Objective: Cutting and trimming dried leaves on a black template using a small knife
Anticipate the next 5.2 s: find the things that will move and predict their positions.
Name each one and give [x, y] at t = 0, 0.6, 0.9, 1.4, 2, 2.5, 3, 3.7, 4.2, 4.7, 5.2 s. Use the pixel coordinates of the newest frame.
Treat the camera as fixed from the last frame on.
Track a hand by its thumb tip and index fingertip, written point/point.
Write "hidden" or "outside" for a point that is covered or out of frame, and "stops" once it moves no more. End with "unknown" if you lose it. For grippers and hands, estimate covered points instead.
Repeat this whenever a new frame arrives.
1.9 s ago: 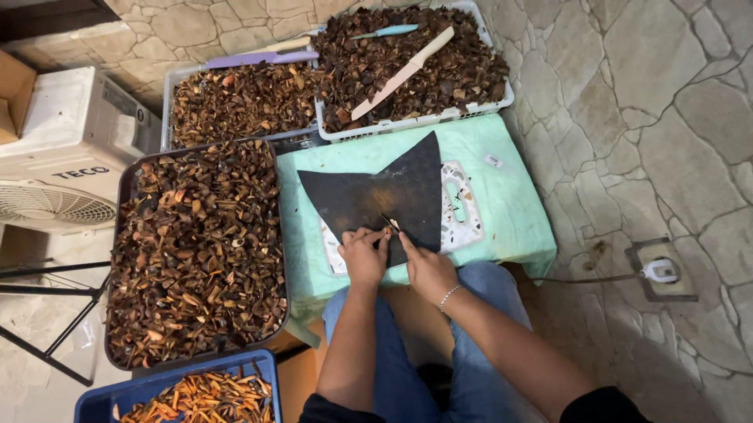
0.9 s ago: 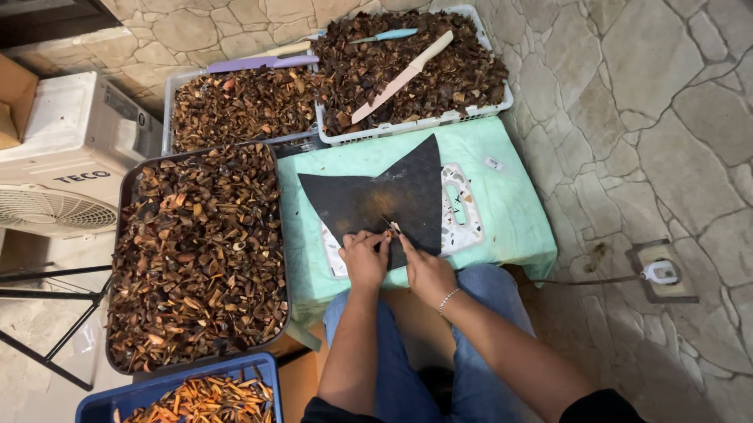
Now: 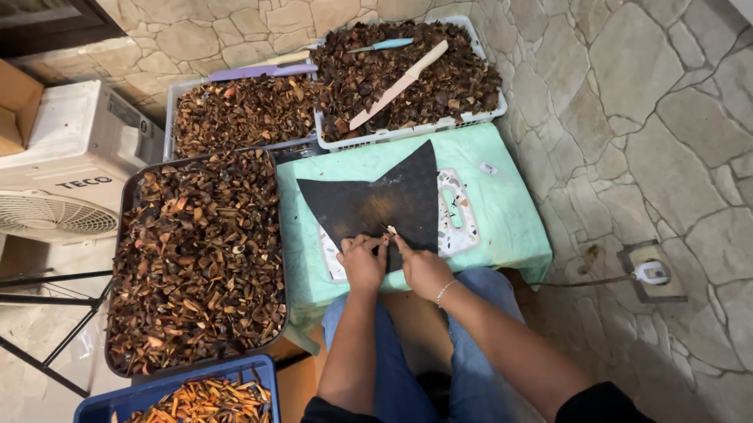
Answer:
small green-handled knife: [395, 240] [399, 238] [399, 240] [399, 240] [398, 243] [403, 246] [401, 249] [406, 242] [410, 226] stops
right hand: [407, 263]/[396, 239] [410, 263]/[399, 238] [410, 264]/[399, 240] [410, 266]/[397, 240] [410, 268]/[397, 244] [416, 271]/[403, 248] [418, 268]/[400, 250] [416, 260]/[405, 241] [420, 251]/[412, 226] stops

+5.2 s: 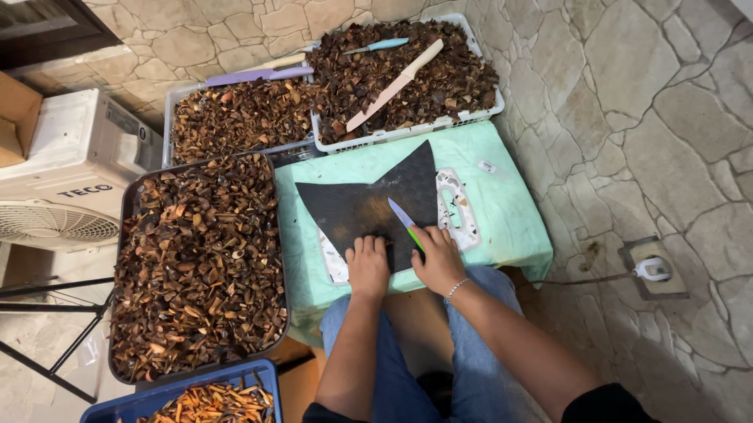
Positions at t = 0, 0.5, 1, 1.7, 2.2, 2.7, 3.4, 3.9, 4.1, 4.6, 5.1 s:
orange-brown dried leaf piece: [384, 243] [380, 244] [377, 243] [357, 250] [253, 401] hidden hidden hidden hidden hidden hidden
left hand: [382, 249]/[381, 242] [375, 252]/[378, 244] [376, 249]/[374, 245] [356, 253]/[356, 248] [245, 396]/[246, 389] [228, 415]/[229, 419] [387, 259]/[379, 255] [382, 264]/[382, 266] [353, 324]/[355, 324] outside [174, 375]/[153, 368]
right hand: [416, 254]/[411, 228] [416, 254]/[411, 228] [416, 254]/[411, 229] [417, 255]/[412, 230] [423, 248]/[421, 223] stops

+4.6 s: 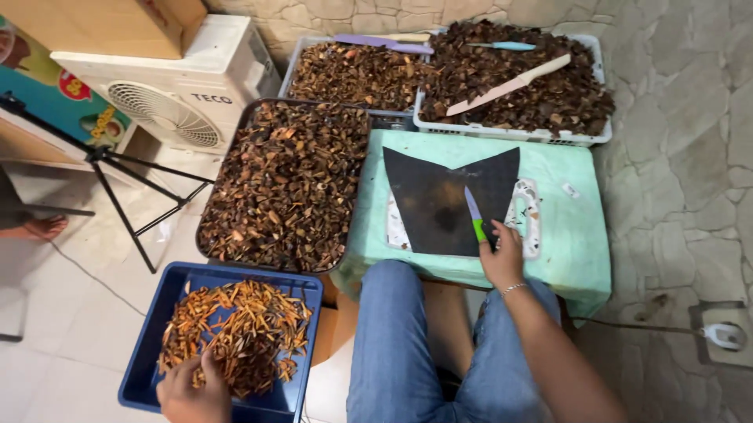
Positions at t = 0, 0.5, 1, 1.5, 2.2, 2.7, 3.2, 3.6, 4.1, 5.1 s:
dark brown dried leaf piece: hidden hidden hidden hidden [296, 245] [441, 224] stops
left hand: [206, 349]/[202, 357] [245, 263]/[231, 251] [256, 238]/[242, 216] [263, 239]/[244, 228] [307, 246]/[306, 243] [446, 232]/[451, 219] [455, 229]/[456, 219] [447, 229]/[448, 218] [454, 227]/[454, 218] [453, 224]/[453, 221]
right hand: [486, 241]/[493, 220] [487, 243]/[494, 222] [486, 243]/[495, 222] [486, 243]/[494, 222] [487, 243]/[494, 222] [478, 246]/[488, 225] [477, 245]/[484, 226] [483, 248]/[484, 225] [474, 248]/[471, 223] [472, 252]/[469, 225]

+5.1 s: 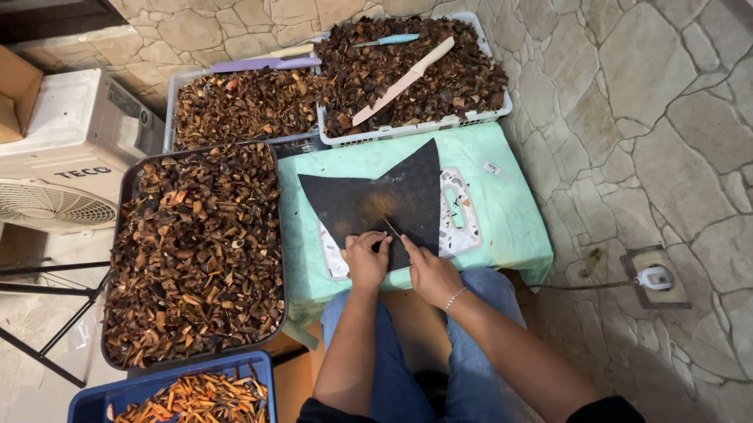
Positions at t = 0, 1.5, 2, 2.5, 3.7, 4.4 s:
small green-handled knife: [400, 236] [402, 238] [400, 236] [397, 235] [420, 252] [407, 247]
right hand: [414, 263]/[403, 236] [418, 255]/[415, 248] [417, 252]/[414, 248] [414, 249]/[411, 250] [427, 268]/[432, 262] [414, 264]/[418, 261]

